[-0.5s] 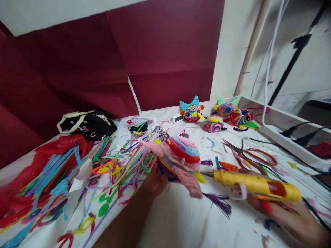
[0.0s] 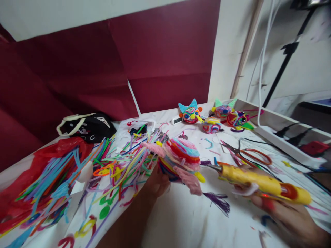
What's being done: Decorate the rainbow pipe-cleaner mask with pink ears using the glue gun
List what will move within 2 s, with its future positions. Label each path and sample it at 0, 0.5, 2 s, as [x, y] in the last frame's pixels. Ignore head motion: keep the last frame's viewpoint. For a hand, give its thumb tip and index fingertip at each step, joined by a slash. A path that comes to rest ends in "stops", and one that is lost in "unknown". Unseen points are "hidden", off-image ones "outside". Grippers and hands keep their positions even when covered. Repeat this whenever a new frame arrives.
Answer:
rainbow pipe-cleaner mask with pink ears: [179, 161] [168, 155] [167, 153]
yellow hot glue gun: [259, 183] hidden [201, 223]
left hand: [169, 177]/[171, 164] [160, 169]/[164, 154] [157, 166]/[159, 151]

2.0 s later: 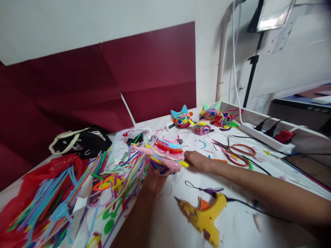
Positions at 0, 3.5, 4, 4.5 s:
rainbow pipe-cleaner mask with pink ears: [165, 156] [178, 164] stops
left hand: [158, 169]/[158, 156] [169, 178]/[169, 164] [168, 178]/[167, 165] [167, 177]/[166, 161]
right hand: [182, 163]/[182, 162] [206, 175]/[199, 177] stops

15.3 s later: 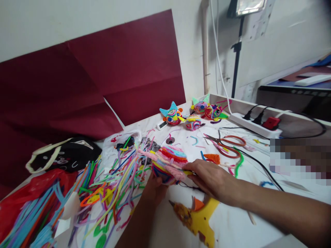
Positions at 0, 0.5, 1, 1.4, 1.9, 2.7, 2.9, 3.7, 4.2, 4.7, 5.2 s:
rainbow pipe-cleaner mask with pink ears: [170, 165] [171, 165] [172, 165] [172, 165] [171, 165] [168, 164] [168, 164] [160, 160] [157, 159] [157, 153] [178, 148]
small dark purple tassel: hidden hidden hidden hidden hidden [200, 179] [195, 177] [184, 171] [182, 169] [183, 158] hidden
left hand: [160, 178]/[163, 159] [163, 178]/[165, 160] [164, 177]/[165, 160] [164, 177]/[166, 161] [163, 177]/[164, 160] [160, 174]/[162, 158] [159, 174]/[161, 158] [153, 169]/[151, 155] [150, 165]/[147, 150] [154, 159]/[150, 144] [181, 155]/[173, 143]
right hand: [192, 178]/[183, 172] [191, 178]/[183, 170] [193, 178]/[183, 169] [192, 177]/[183, 170] [191, 178]/[184, 169] [189, 181]/[185, 161] [189, 180]/[186, 157] [191, 173]/[189, 152] [196, 165]/[193, 152] [187, 184]/[181, 175] [193, 166]/[185, 161]

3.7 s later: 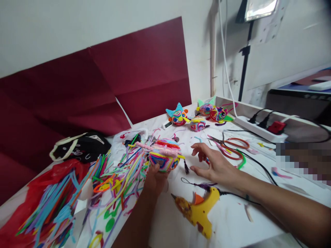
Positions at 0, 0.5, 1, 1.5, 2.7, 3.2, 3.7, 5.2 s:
rainbow pipe-cleaner mask with pink ears: [164, 156] [162, 155] [162, 149] [182, 145] [195, 139] [195, 140] [194, 141] [196, 136]
small dark purple tassel: [186, 167] [185, 165] [186, 154] hidden hidden [220, 142] [218, 143] hidden
left hand: [158, 163]/[157, 151] [156, 159]/[153, 146] [160, 153]/[156, 140] [184, 151]/[178, 141] [163, 149]/[156, 139] [153, 154]/[140, 126] [156, 164]/[132, 120] [167, 157]/[167, 153]
right hand: [193, 168]/[191, 150] [197, 161]/[196, 150] [188, 176]/[184, 169] [194, 160]/[188, 157] [201, 146]/[193, 144] [199, 147]/[192, 145] [199, 149]/[194, 150] [204, 142]/[196, 141]

